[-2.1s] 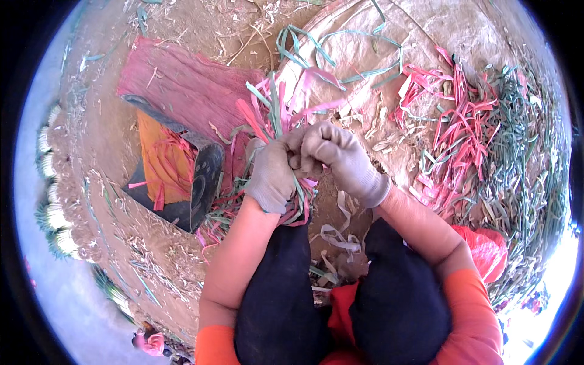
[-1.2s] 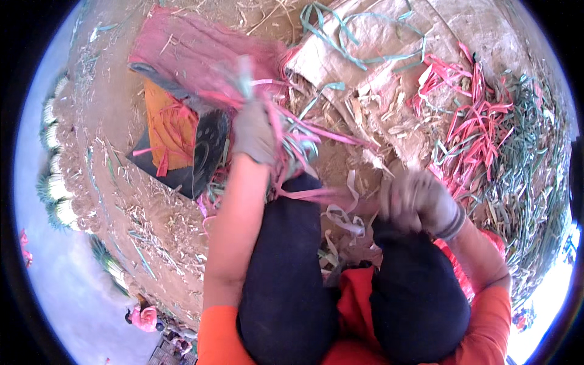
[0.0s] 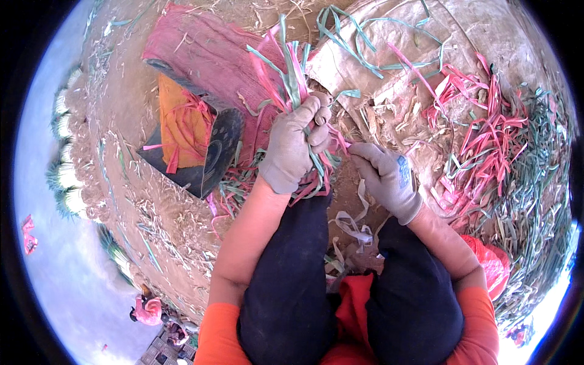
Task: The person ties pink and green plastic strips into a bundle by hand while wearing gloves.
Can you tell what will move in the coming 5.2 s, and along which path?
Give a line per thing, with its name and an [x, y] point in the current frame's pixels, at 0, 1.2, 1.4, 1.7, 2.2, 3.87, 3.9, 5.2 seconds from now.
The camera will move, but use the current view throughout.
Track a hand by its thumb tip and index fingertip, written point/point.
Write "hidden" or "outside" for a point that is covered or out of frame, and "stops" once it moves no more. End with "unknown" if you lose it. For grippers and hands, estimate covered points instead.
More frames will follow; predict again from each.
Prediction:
bundle of pink and green plastic strips: [298, 100] [182, 177] [141, 251] [177, 262] [171, 189] [292, 136] stops
long pink plastic strip: [454, 87] [454, 87] [454, 87] [454, 87] [412, 111] [377, 86] [378, 86] [374, 57]
knotted pink plastic strip: hidden hidden hidden hidden [474, 96] [474, 96] [474, 96] [450, 103]
left hand: [309, 100]/[328, 98] [185, 183]/[187, 168] [132, 242]/[132, 232] [142, 268]/[141, 266] [176, 183]/[186, 185] [305, 143]/[310, 154] stops
right hand: [357, 159]/[354, 150] [383, 157]/[383, 148] [398, 154]/[400, 149] [458, 120]/[461, 114] [438, 126]/[434, 124] [454, 121]/[455, 112] [445, 122]/[445, 109] [455, 114]/[451, 110]

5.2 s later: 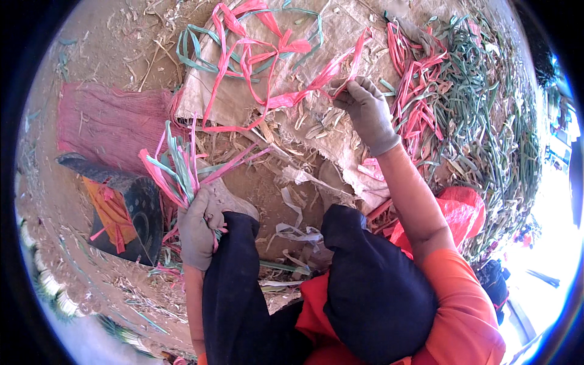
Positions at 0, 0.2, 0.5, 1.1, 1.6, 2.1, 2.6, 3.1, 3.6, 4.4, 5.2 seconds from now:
bundle of pink and green plastic strips: [187, 187] [184, 192] [183, 193] [185, 188] [184, 191] [186, 189] [147, 198] [187, 148] [198, 150] [199, 155] [210, 178]
knotted pink plastic strip: [345, 73] [344, 78] [347, 87] [349, 79] [300, 46] [288, 68] [291, 71] [269, 115] [258, 135] [259, 144] [303, 112]
left hand: [203, 189]/[212, 196] [199, 192]/[209, 197] [200, 193]/[207, 203] [202, 191]/[210, 203] [201, 190]/[206, 206] [205, 191]/[212, 197] [163, 183]/[174, 179] [211, 147]/[224, 143] [220, 150]/[236, 152] [220, 151]/[231, 150] [232, 188]/[239, 174]
right hand: [353, 83]/[347, 81] [359, 86]/[355, 84] [374, 103]/[379, 101] [343, 102]/[345, 99] [387, 108]/[392, 103] [293, 47]/[296, 39] [297, 70]/[296, 67] [267, 113]/[253, 106] [246, 123]/[240, 121] [246, 120]/[248, 125] [345, 57]/[344, 56]

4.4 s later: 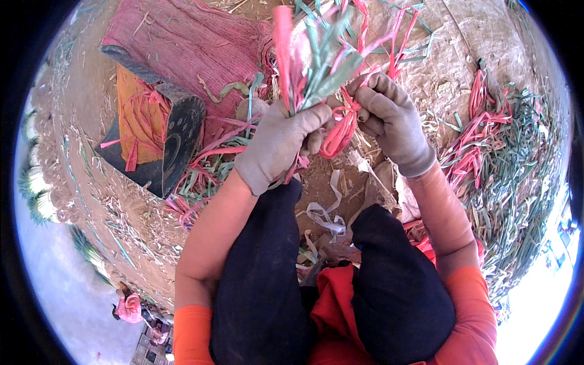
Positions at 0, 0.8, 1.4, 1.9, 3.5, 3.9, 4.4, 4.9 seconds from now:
bundle of pink and green plastic strips: [299, 99] [294, 128] [206, 120] [185, 112] [126, 246] [184, 142] [251, 129] [258, 127]
knotted pink plastic strip: [345, 119] [383, 109] [357, 90] [356, 140] hidden hidden hidden hidden
wide pink plastic strip: hidden hidden hidden hidden [482, 130] [477, 117] [486, 116] [471, 118]
left hand: [327, 105]/[334, 110] [317, 147]/[325, 138] [209, 120]/[226, 113] [191, 107]/[206, 99] [126, 242]/[127, 231] [197, 140]/[215, 144] [258, 126]/[276, 137] [262, 126]/[279, 135]
right hand: [363, 91]/[364, 97] [436, 80]/[435, 78] [493, 144]/[495, 137] [495, 190]/[498, 187] [443, 140]/[447, 135] [459, 125]/[462, 128] [482, 115]/[481, 101] [519, 152]/[523, 145]

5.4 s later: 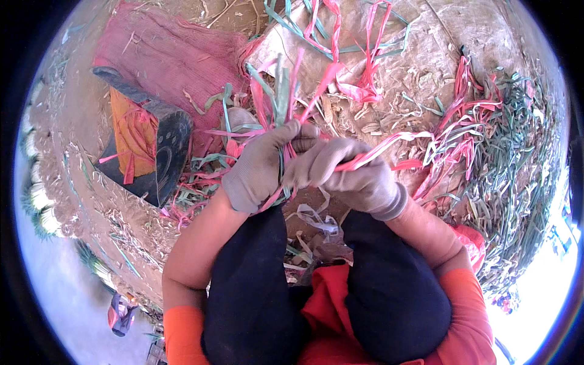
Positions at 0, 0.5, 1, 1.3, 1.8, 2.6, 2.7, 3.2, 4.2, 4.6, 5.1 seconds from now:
bundle of pink and green plastic strips: [281, 123] [258, 126] [271, 128] [261, 125] [239, 117] [100, 218] [97, 245] [117, 178] [264, 119] [261, 122] [256, 124]
wide pink plastic strip: [365, 157] [365, 131] [333, 155] [321, 173] [309, 162] [325, 189] [322, 198] [295, 146] hidden hidden hidden
short pink plastic strip: hidden hidden hidden hidden hidden [421, 153] [421, 153] [421, 153] [427, 84] [352, 135] [352, 142]
left hand: [292, 124]/[310, 132] [275, 123]/[288, 137] [282, 130]/[299, 139] [263, 118]/[282, 132] [240, 111]/[266, 111] [100, 214]/[99, 206] [90, 235]/[90, 230] [119, 175]/[123, 162] [275, 115]/[295, 129] [271, 119]/[289, 130] [270, 121]/[285, 130]
right hand: [334, 181]/[324, 182] [338, 144]/[330, 144] [301, 178]/[297, 182] [304, 198]/[293, 200] [306, 185]/[297, 185] [448, 139]/[441, 135] [457, 140]/[452, 138] [446, 125]/[448, 111] [454, 111]/[447, 99] [382, 151]/[382, 146] [379, 156]/[379, 149]

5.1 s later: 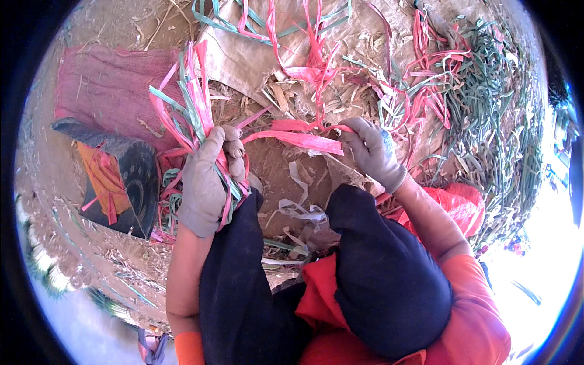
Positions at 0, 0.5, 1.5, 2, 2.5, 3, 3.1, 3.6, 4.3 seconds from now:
bundle of pink and green plastic strips: [203, 137] [187, 137] [180, 143] [179, 144] [180, 141] [186, 138] [185, 141] [227, 125] [219, 131]
short pink plastic strip: [315, 126] [282, 141] [268, 130] [268, 130] [268, 130] [268, 130] [268, 130] hidden hidden
thin faded pink plastic strip: [385, 41] [385, 41] [419, 47] [400, 43] [392, 62] [356, 51] [360, 52] [294, 106] [280, 85]
left hand: [216, 130]/[234, 135] [202, 133]/[219, 141] [193, 135]/[205, 138] [193, 138]/[203, 140] [195, 136]/[206, 138] [206, 135]/[212, 136] [207, 135]/[214, 136] [245, 126]/[257, 143] [234, 131]/[257, 127]
right hand: [345, 135]/[343, 127] [291, 148]/[278, 128] [433, 23]/[427, 20] [448, 37]/[443, 31] [431, 82]/[430, 81] [358, 43]/[360, 38] [368, 42]/[369, 40] [306, 103]/[308, 94] [355, 65]/[356, 50]

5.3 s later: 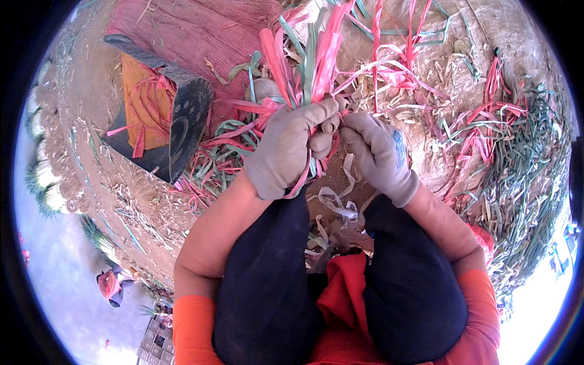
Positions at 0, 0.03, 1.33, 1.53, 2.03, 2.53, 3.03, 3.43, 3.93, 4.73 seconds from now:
bundle of pink and green plastic strips: [306, 99] [304, 97] [292, 89] [294, 96] [297, 86] [286, 80] [307, 80] [306, 74] [310, 71] [236, 71]
thin faded pink plastic strip: [360, 73] [360, 73] [354, 66] [355, 67] [349, 73] [349, 61] [363, 59] [358, 56] [361, 54] [411, 26]
left hand: [326, 99]/[343, 105] [324, 97]/[341, 103] [310, 91]/[322, 107] [315, 96]/[327, 117] [312, 85]/[328, 106] [301, 83]/[313, 98] [318, 81]/[340, 100] [331, 80]/[340, 102] [333, 73]/[342, 91] [249, 51]/[259, 53]
right hand: [347, 133]/[347, 124] [347, 133]/[346, 125] [333, 126]/[324, 141] [343, 119]/[322, 135] [342, 105]/[329, 121] [332, 110]/[333, 131] [354, 92]/[343, 114] [355, 98]/[354, 120] [368, 111]/[373, 137] [446, 131]/[453, 127]

